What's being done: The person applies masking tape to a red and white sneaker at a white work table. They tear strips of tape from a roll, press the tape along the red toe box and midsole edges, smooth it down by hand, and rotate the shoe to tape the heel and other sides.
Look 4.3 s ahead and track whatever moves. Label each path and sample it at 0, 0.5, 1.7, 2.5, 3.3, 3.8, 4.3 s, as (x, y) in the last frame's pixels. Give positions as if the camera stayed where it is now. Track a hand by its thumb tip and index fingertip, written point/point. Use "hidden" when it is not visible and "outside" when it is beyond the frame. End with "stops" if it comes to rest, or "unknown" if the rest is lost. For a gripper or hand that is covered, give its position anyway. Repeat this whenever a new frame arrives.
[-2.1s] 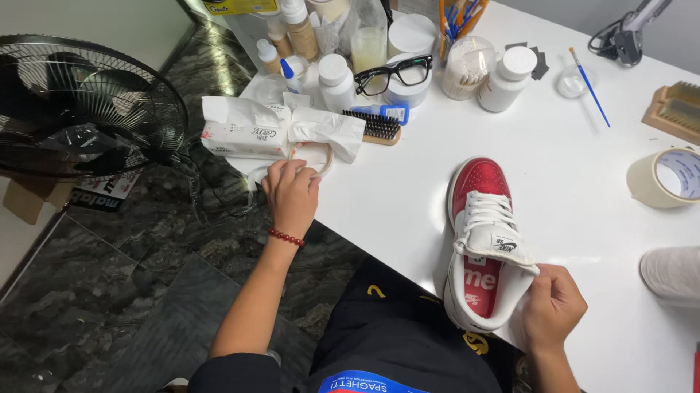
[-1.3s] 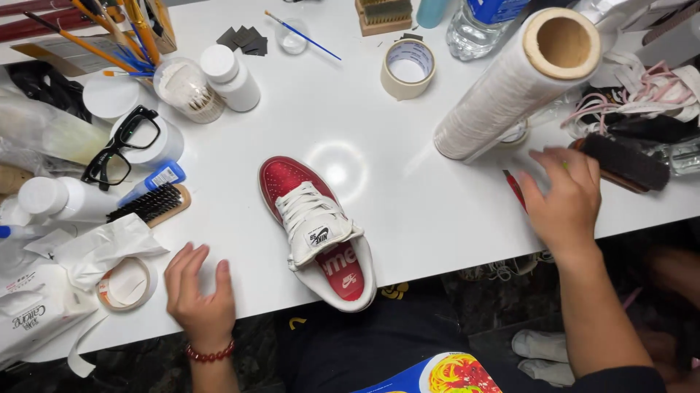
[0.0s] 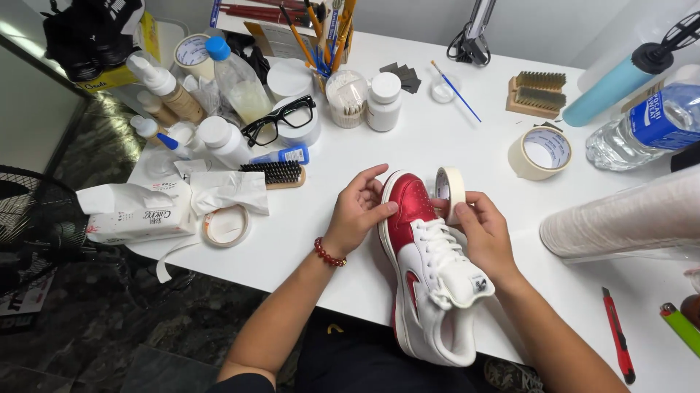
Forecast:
red and white sneaker: (429, 267) (425, 271) (397, 303) stops
narrow cream masking tape roll: (450, 195) (443, 193) (442, 199) (392, 213) (369, 197) (419, 224) (406, 256)
left hand: (393, 207)/(388, 169) (388, 193)/(406, 174) (373, 175)/(379, 175) (389, 225)/(390, 207) (364, 192)/(364, 178) (420, 268)/(407, 200) (425, 286)/(396, 226)
right hand: (460, 204)/(448, 200) (457, 209)/(447, 202) (444, 227)/(443, 208) (420, 234)/(408, 213) (397, 248)/(392, 218) (433, 216)/(443, 212) (458, 240)/(469, 235)

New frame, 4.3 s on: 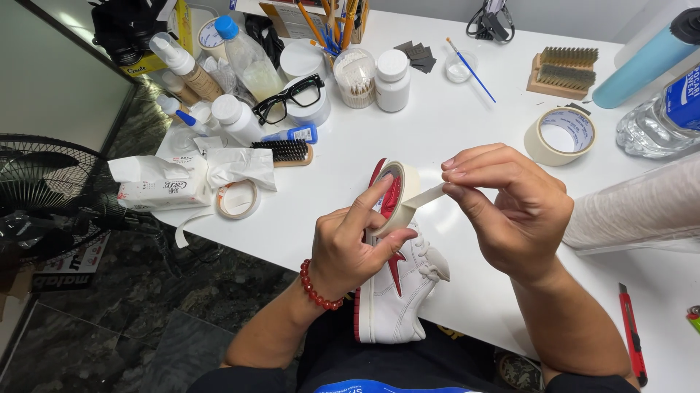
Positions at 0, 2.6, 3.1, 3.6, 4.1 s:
red and white sneaker: (396, 267) (396, 267) (395, 259) (395, 221) (391, 213)
narrow cream masking tape roll: (392, 200) (489, 275) (478, 313) outside (373, 369)
left hand: (415, 236)/(388, 175) (346, 217)/(345, 213) (384, 179)/(394, 160) (383, 244)/(372, 179) (374, 235)/(366, 187)
right hand: (443, 186)/(452, 179) (674, 293)/(686, 294) unknown

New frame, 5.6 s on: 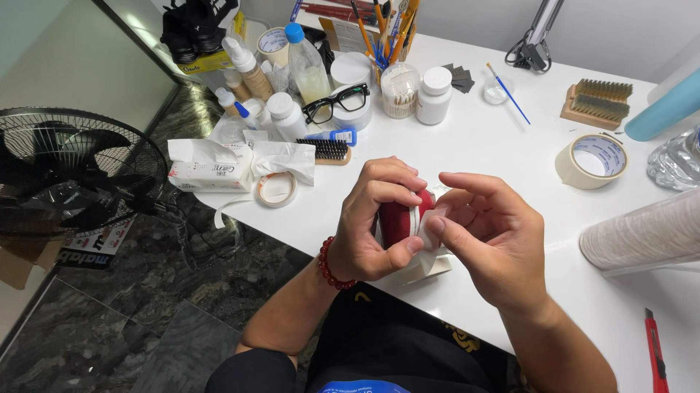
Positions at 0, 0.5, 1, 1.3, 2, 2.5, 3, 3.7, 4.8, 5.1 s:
red and white sneaker: (409, 218) (409, 223) (410, 227) (411, 229) (412, 233) (411, 230) (409, 232) (412, 234) (409, 239) (403, 233)
narrow cream masking tape roll: (431, 269) (402, 283) (406, 285) (408, 284) (414, 284) (418, 283) (414, 281) (421, 284) (427, 284) (427, 286)
left hand: (417, 241)/(414, 201) (415, 250)/(411, 212) (417, 252)/(415, 216) (418, 255)/(416, 219) (414, 261)/(418, 225) (416, 257)/(418, 218) (417, 260)/(420, 223) (422, 267)/(420, 225) (413, 284)/(425, 234) (407, 277)/(402, 219)
right hand: (439, 223)/(444, 179) (438, 230)/(445, 182) (436, 235)/(451, 176) (434, 234)/(451, 174) (436, 233)/(447, 163) (436, 226)/(449, 164) (431, 226)/(446, 166) (433, 228)/(445, 170) (427, 235)/(437, 178) (422, 242)/(424, 180)

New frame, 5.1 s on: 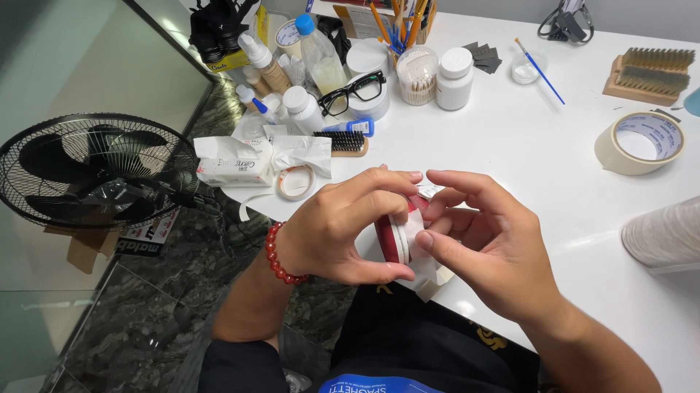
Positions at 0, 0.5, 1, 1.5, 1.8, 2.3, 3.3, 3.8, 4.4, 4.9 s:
red and white sneaker: (407, 231) (407, 224) (405, 223) (409, 221) (405, 227) (401, 230) (402, 204) (402, 199) stops
narrow cream masking tape roll: (431, 286) (415, 284) (428, 295) (432, 294) (444, 299) (432, 294) (430, 285) (427, 281) (424, 276) (425, 274)
left hand: (410, 277)/(403, 217) (407, 279)/(392, 214) (410, 285)/(399, 220) (411, 286)/(405, 233) (407, 290)/(399, 221) (412, 297)/(400, 225) (395, 247)/(387, 190) stops
right hand: (427, 241)/(430, 176) (420, 246)/(427, 212) (423, 244)/(427, 221) (420, 244)/(425, 219) (414, 256)/(420, 228) (413, 243)/(417, 220) (407, 247)/(418, 203) (407, 237)/(427, 175) (408, 233)/(421, 186) (405, 232)/(413, 199)

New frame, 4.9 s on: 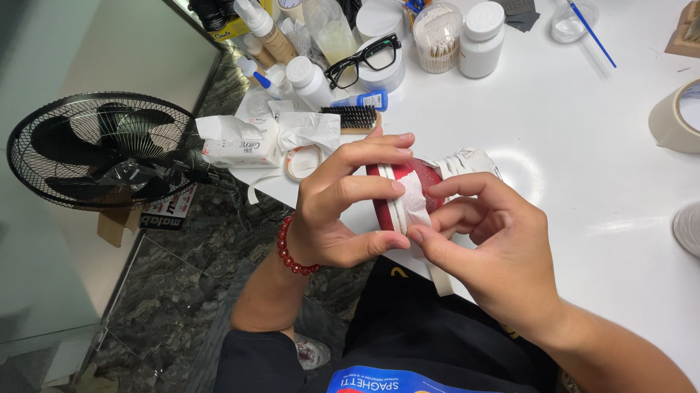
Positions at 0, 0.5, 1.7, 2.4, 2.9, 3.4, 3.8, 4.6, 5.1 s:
red and white sneaker: (416, 194) (415, 195) (432, 232) (434, 240) (433, 242) (437, 245) (439, 248) (426, 232) (422, 228)
left hand: (408, 252)/(398, 185) (406, 251)/(399, 190) (421, 274)/(409, 219) (425, 280)/(412, 246) (426, 286)/(412, 248) (441, 298)/(426, 260) (442, 293)/(429, 259) (414, 270)/(403, 234) (396, 259)/(405, 221)
right hand: (419, 232)/(430, 194) (422, 232)/(428, 200) (440, 259)/(452, 241) (443, 283)/(454, 280) (442, 290)/(457, 261) (447, 300)/(456, 255) (451, 293)/(460, 253) (436, 266)/(432, 246) (443, 276)/(426, 246)

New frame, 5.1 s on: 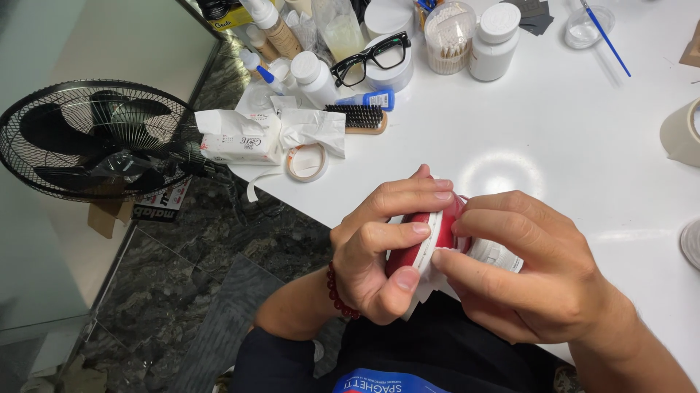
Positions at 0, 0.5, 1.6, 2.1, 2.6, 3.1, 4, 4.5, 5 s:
red and white sneaker: (437, 235) (432, 232) (435, 213) (438, 188) (450, 198) (446, 225) (430, 242) (440, 243) (441, 233)
narrow cream masking tape roll: hidden hidden (434, 292) (468, 283) hidden hidden hidden hidden hidden
left hand: (409, 265)/(420, 227) (410, 243)/(423, 216) (421, 256)/(423, 214) (418, 231)/(428, 196) (442, 255)/(437, 170) (443, 294)/(421, 203) (431, 312)/(403, 226) (421, 306)/(382, 206) (420, 285)/(386, 201)
right hand: (455, 283)/(442, 254) (436, 279)/(426, 253) (441, 242)/(447, 224) (437, 222)/(453, 197) (453, 235)/(477, 196) (453, 260)/(468, 219) (438, 284)/(465, 232) (442, 302)/(466, 255) (437, 292)/(446, 212)

